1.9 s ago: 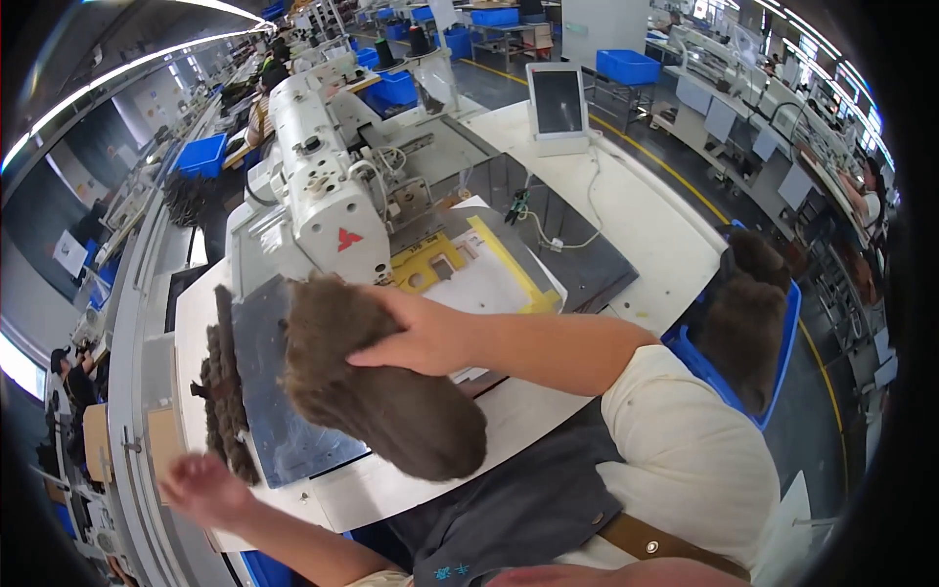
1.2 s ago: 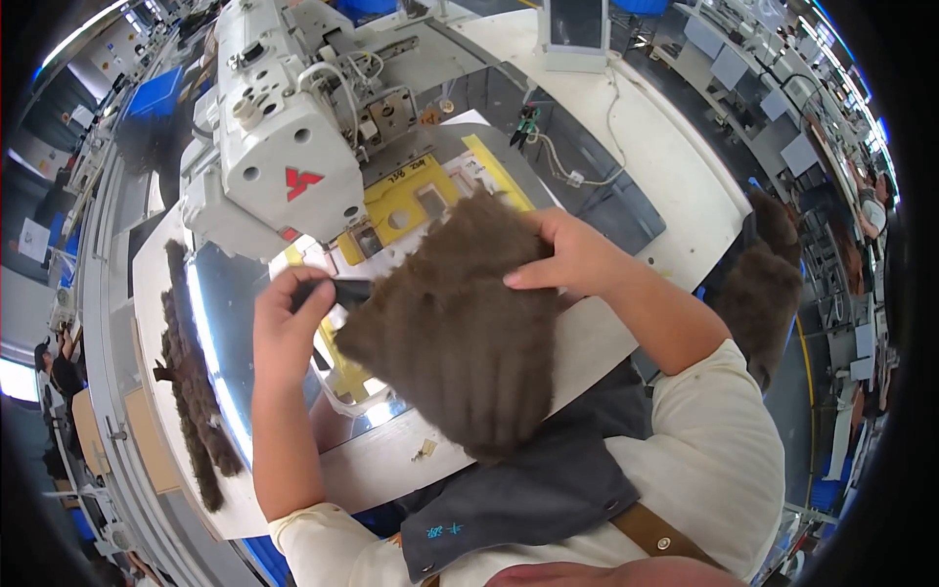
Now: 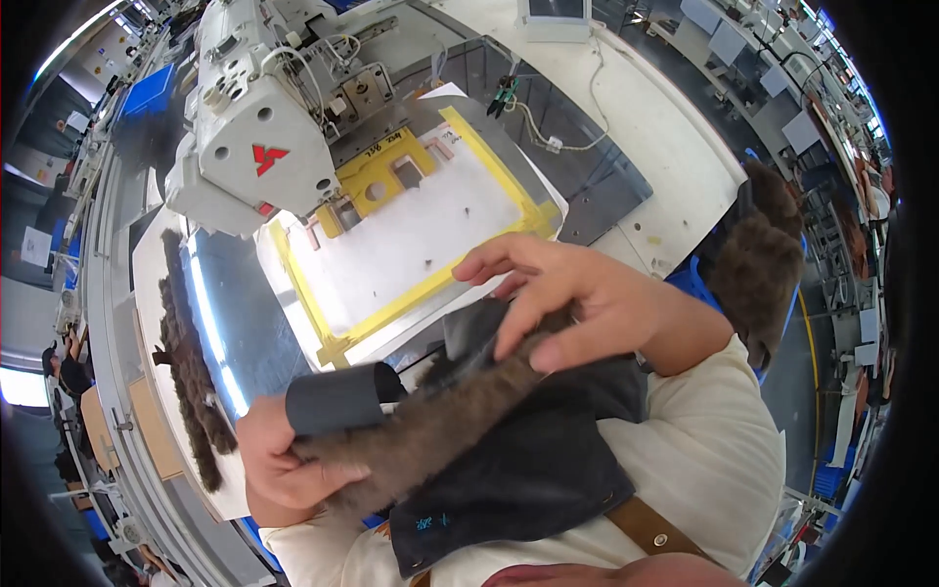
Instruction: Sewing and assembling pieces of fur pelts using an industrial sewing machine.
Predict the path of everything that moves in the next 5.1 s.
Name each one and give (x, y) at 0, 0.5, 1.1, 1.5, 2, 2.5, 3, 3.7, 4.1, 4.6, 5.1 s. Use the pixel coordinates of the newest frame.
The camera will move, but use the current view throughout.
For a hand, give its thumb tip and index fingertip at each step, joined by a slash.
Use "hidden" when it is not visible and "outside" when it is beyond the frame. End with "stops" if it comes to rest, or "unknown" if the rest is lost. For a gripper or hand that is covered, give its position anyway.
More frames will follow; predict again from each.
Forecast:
square brown fur panel with black straps: (425, 426) (454, 396) (457, 351) (445, 321) (440, 311) (451, 313) (445, 294) (437, 295) (441, 291) (431, 293) (423, 286)
left hand: (371, 473)/(348, 394) (370, 426)/(341, 339) (322, 263)/(296, 251) (306, 231)/(276, 212) (352, 284)/(330, 272) (360, 300)/(352, 255) (359, 287)/(360, 254) (364, 293)/(364, 256) (366, 287)/(362, 252) (349, 281)/(337, 257) (341, 288)/(334, 267)
right hand: (536, 376)/(502, 339) (532, 340)/(476, 254) (456, 184)/(451, 171) (448, 150)/(444, 121) (480, 211)/(499, 194) (452, 219)/(451, 189) (430, 139)/(433, 129) (452, 208)/(475, 193) (452, 179)/(466, 174) (463, 213)/(473, 195) (464, 211)/(472, 189)

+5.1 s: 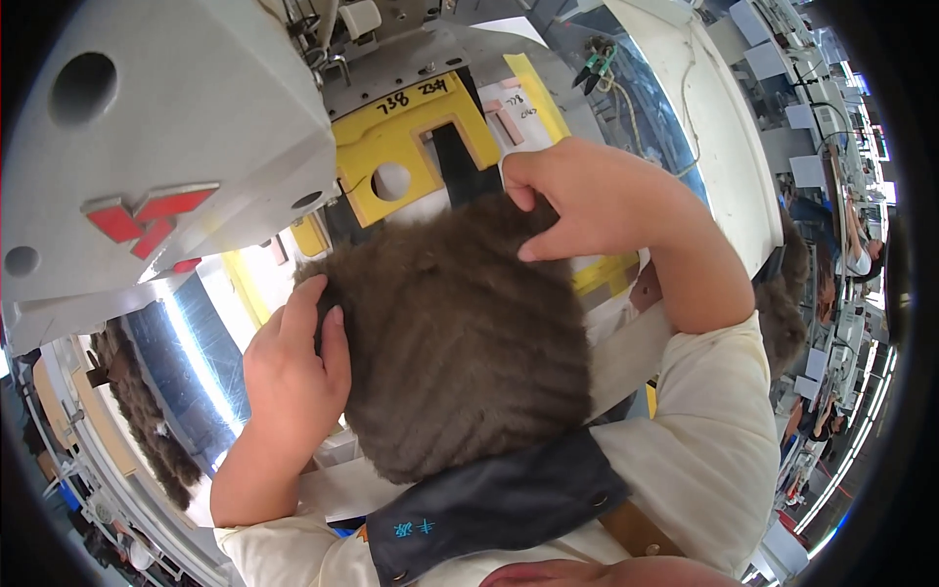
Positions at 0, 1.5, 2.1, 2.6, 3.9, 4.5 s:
square brown fur panel with black straps: (461, 340) (453, 297) (450, 296) (460, 289) (468, 291) (449, 303)
left hand: (330, 316)/(318, 283) (290, 269)/(279, 233) (296, 245)/(289, 210) (298, 250)/(296, 236) (290, 250)/(287, 249) (295, 251)/(283, 213)
right hand: (529, 231)/(547, 200) (522, 184)/(500, 146) (528, 141)/(517, 108) (539, 125)/(528, 96) (545, 115)/(531, 90) (511, 154)/(497, 122)

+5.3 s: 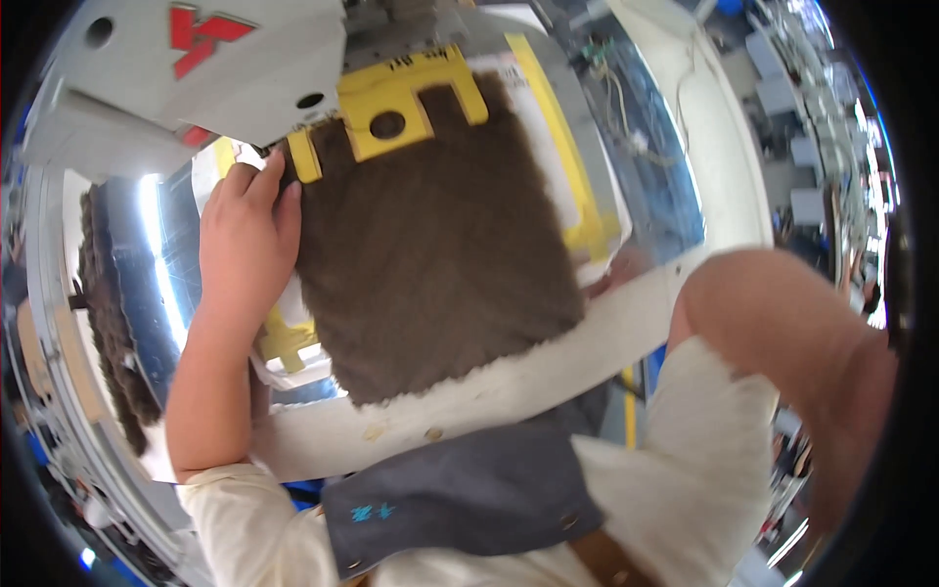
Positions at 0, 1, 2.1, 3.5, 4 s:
square brown fur panel with black straps: (433, 249) (433, 252) (438, 238) (423, 211) (423, 211)
long stuffed brown fur strip: hidden hidden hidden (418, 240) (349, 256)
left hand: (288, 187)/(277, 153) (296, 206)/(281, 171) unknown
right hand: (846, 382)/(864, 330) (499, 128)/(495, 89) (494, 106)/(505, 86) (418, 279)/(432, 229) (436, 300)/(471, 253)

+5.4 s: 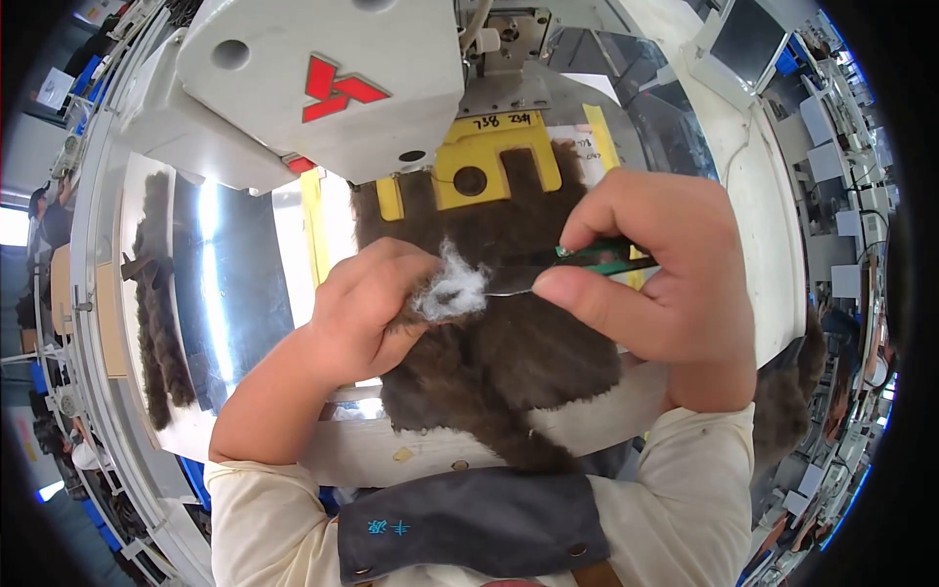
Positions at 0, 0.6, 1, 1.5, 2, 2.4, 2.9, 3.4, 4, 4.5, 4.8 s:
long stuffed brown fur strip: (462, 382) (471, 384) (472, 387) (476, 389) stops
green-handled thread snips: (580, 264) (540, 301) (520, 304) (523, 303) (526, 299) (532, 299) (539, 299) (493, 303) (535, 308) (569, 302) (589, 297)
left hand: (440, 307)/(429, 260) (421, 308)/(437, 266) (421, 308)/(439, 266) (431, 306)/(439, 267) (435, 313)/(454, 261) (440, 314)/(455, 263) (434, 318)/(453, 267) (444, 324)/(455, 275) (446, 325)/(453, 276) (462, 325)/(459, 275) (456, 320)/(455, 273)
right hand: (545, 291)/(593, 253) (529, 316)/(569, 303) (532, 321)/(576, 311) (528, 318)/(573, 308) (529, 315)/(573, 308) (505, 325)/(543, 311) (526, 317)/(572, 304) (512, 322)/(553, 307) (520, 323)/(569, 311) (504, 320)/(545, 316) (536, 302)/(581, 304)

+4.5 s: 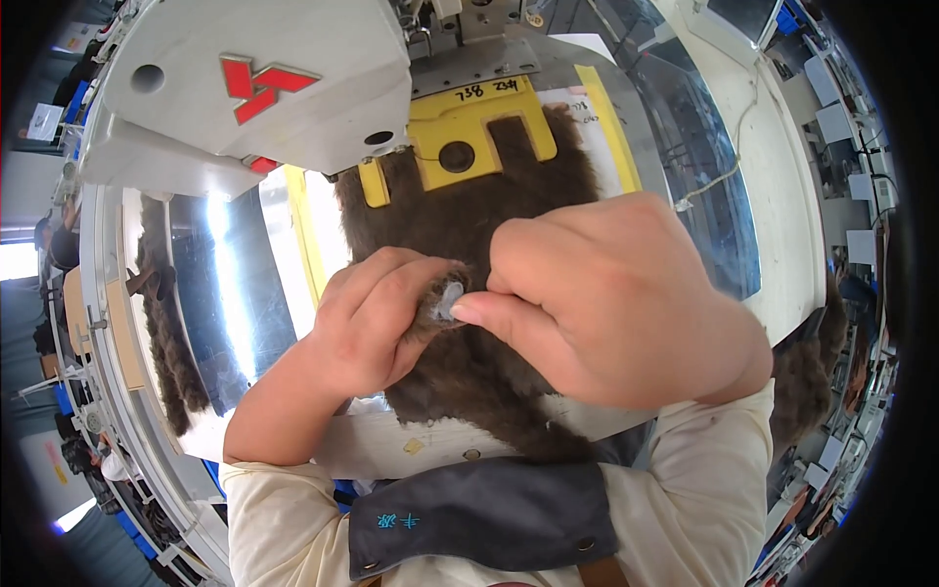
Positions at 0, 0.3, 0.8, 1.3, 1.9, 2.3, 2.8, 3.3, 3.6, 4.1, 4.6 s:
long stuffed brown fur strip: (481, 386) (478, 382) (485, 389) (482, 385) (482, 382) (481, 383) (482, 384) (476, 377) (444, 357) (465, 352) (461, 332)
green-handled thread snips: (561, 287) (583, 282) (524, 285) (469, 287) (549, 288) (549, 281) (551, 281) (550, 257) (601, 106) (619, 139) (619, 139)
left hand: (457, 313)/(446, 261) (450, 308)/(442, 259) (470, 328)/(458, 271) (459, 321)/(447, 271) (461, 318)/(448, 269) (464, 325)/(448, 275) (464, 328)/(451, 275) (445, 302)/(434, 261) (360, 230)/(399, 219) (410, 255)/(403, 228) (445, 244)/(411, 200)
right hand: (496, 308)/(540, 302) (526, 289)/(577, 289) (496, 314)/(536, 304) (495, 295)/(543, 292) (511, 298)/(556, 294) (508, 290)/(552, 285) (509, 291)/(552, 282) (507, 261)/(547, 242) (597, 116)/(619, 109) (426, 260)/(462, 238) (446, 191)/(463, 201)

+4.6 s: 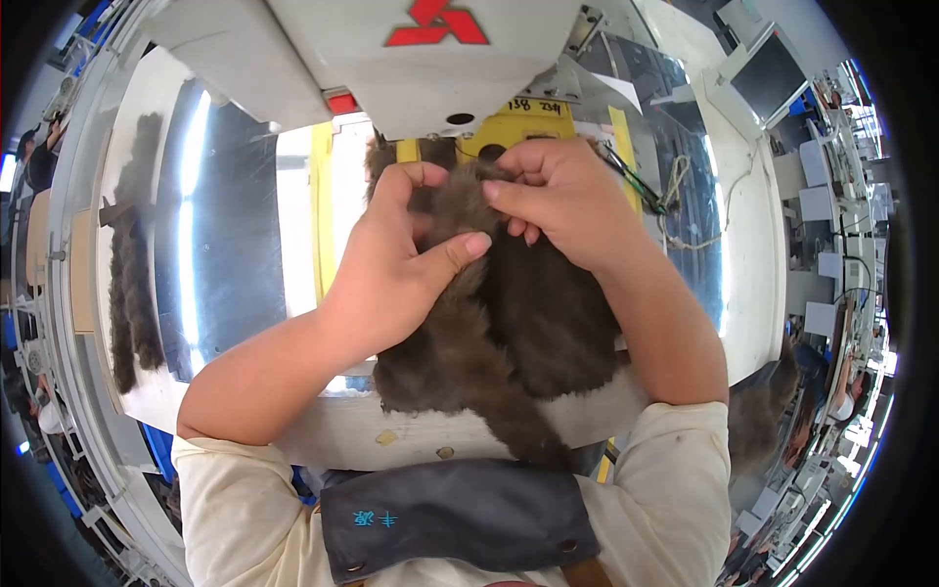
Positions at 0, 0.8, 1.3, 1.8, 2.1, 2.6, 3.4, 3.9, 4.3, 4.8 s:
long stuffed brown fur strip: (467, 326) (480, 300) (478, 298) (483, 306) (482, 304) (466, 307) (468, 311) (464, 308) (470, 303) (471, 302)
left hand: (469, 238)/(440, 189) (410, 234)/(443, 196) (416, 215)/(428, 198) (413, 211)/(428, 196) (409, 207)/(430, 190) (397, 211)/(424, 177) (385, 223)/(422, 179) (390, 214)/(420, 183) (401, 218)/(429, 181) (409, 237)/(438, 180)
right hand: (483, 188)/(492, 202) (450, 151)/(451, 121) (456, 145)/(456, 127) (468, 140)/(476, 139) (456, 134)/(460, 125) (477, 202)/(464, 188) (476, 201)/(471, 193) (477, 208)/(462, 186) (487, 198)/(477, 185) (491, 189)/(469, 179)

